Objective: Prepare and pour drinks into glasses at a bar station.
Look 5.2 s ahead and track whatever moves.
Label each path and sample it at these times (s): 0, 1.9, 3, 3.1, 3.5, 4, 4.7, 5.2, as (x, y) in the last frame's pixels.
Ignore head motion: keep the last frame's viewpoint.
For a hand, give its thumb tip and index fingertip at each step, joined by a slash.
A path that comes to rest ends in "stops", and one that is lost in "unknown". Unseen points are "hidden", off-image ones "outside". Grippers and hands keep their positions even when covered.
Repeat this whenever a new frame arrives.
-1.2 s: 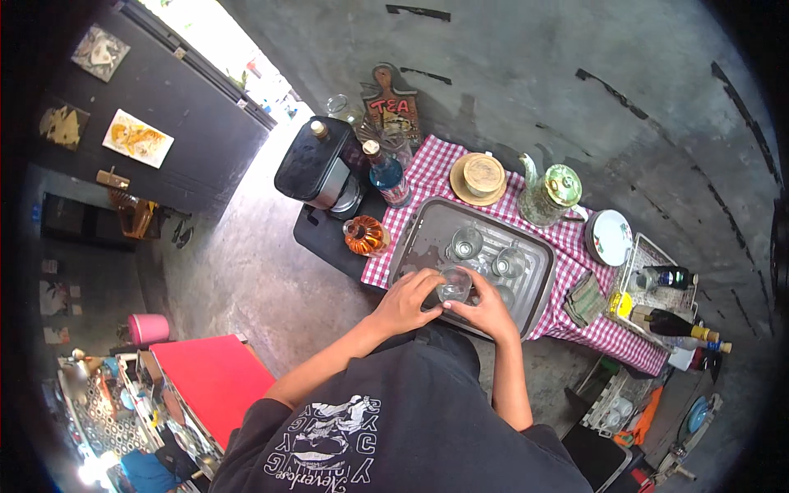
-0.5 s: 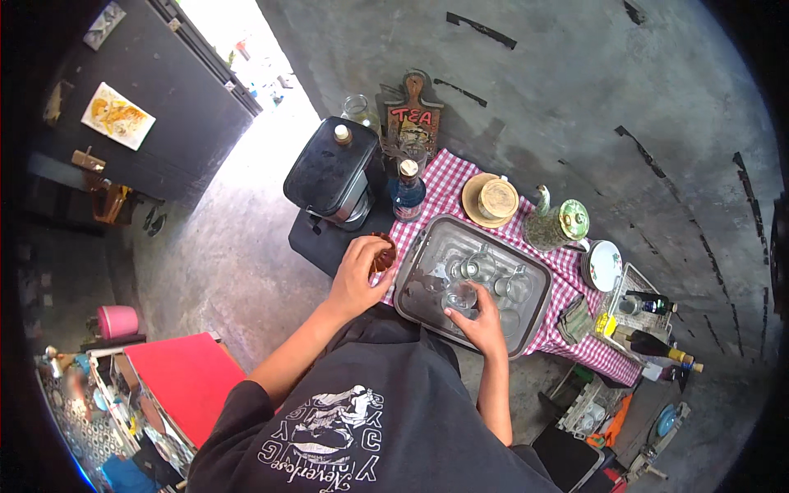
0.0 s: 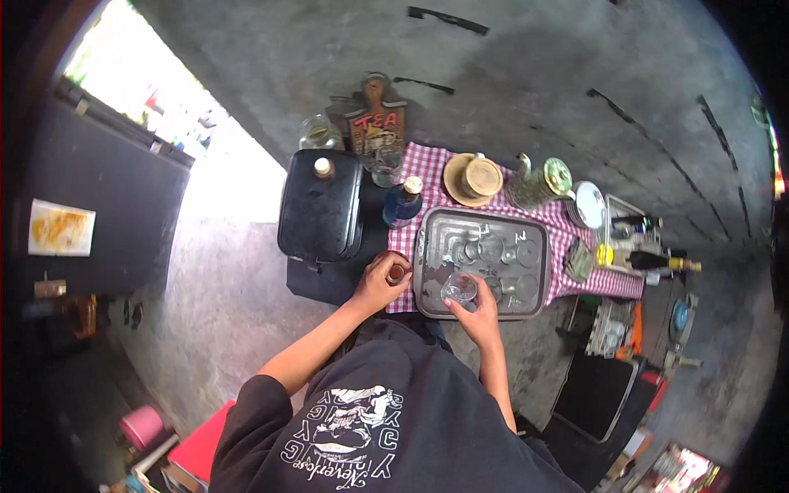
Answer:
clear drinking glass: (460, 290) (437, 313) (442, 312) (443, 312) (445, 308) stops
left hand: (409, 276)/(403, 268) (413, 277)/(416, 270) (426, 293)/(435, 285) (426, 294)/(434, 286) (430, 297)/(432, 290) stops
right hand: (447, 302)/(463, 277) (422, 322)/(443, 301) (433, 325)/(454, 303) (433, 324)/(453, 302) (435, 321)/(454, 300) stops

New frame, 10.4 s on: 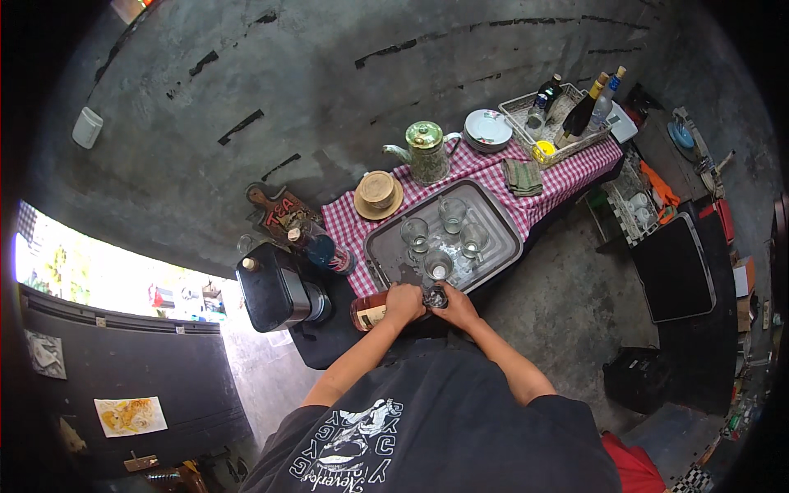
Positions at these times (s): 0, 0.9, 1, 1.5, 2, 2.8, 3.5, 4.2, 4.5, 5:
clear drinking glass: (435, 297) (435, 297) (435, 296) (436, 297) (434, 297) (435, 310) (405, 307) (372, 320) (368, 323) (375, 319)
amber liquor bottle: (376, 309) (375, 311) (375, 311) (376, 311) (374, 312) (375, 314) (360, 315) (353, 323) (348, 324) (346, 323)
left hand: (419, 306)/(415, 302) (419, 307)/(415, 302) (419, 307)/(415, 302) (420, 307)/(415, 302) (419, 307)/(414, 301) (418, 318)/(413, 310) (392, 315)/(389, 306) (367, 322)/(366, 312) (362, 325)/(361, 313) (347, 332)/(346, 318)
right hand: (432, 307)/(438, 283) (431, 309)/(438, 282) (431, 308)/(438, 281) (431, 309)/(438, 282) (431, 308)/(437, 283) (429, 317)/(438, 293) (398, 320)/(404, 293) (366, 330)/(374, 302) (361, 333)/(369, 305) (369, 332)/(373, 301)

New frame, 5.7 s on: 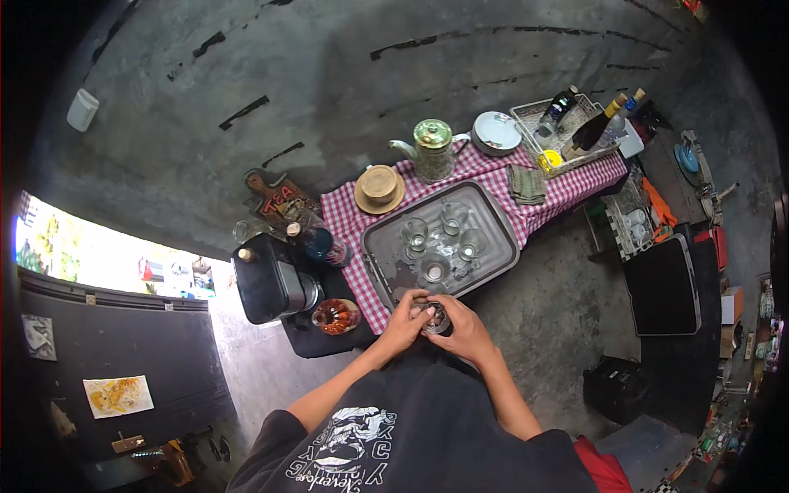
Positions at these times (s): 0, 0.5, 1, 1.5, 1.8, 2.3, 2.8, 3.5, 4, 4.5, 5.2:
clear drinking glass: (432, 317) (447, 299) (444, 285) (464, 262) (472, 249) stops
left hand: (433, 309)/(429, 293) (448, 295)/(446, 284) (444, 277)/(445, 273) (457, 256)/(457, 250) (469, 250)/(464, 243) (484, 257)/(460, 240) (481, 262)/(460, 248) (480, 259)/(459, 245) (476, 254)/(460, 242) (472, 253)/(459, 245) (468, 252)/(456, 246)
right hand: (427, 333)/(433, 296) (446, 321)/(454, 268) (444, 304)/(449, 253) (467, 277)/(459, 241) (482, 264)/(469, 232) (487, 259)/(468, 233) (485, 260)/(468, 236) (482, 257)/(468, 236) stops

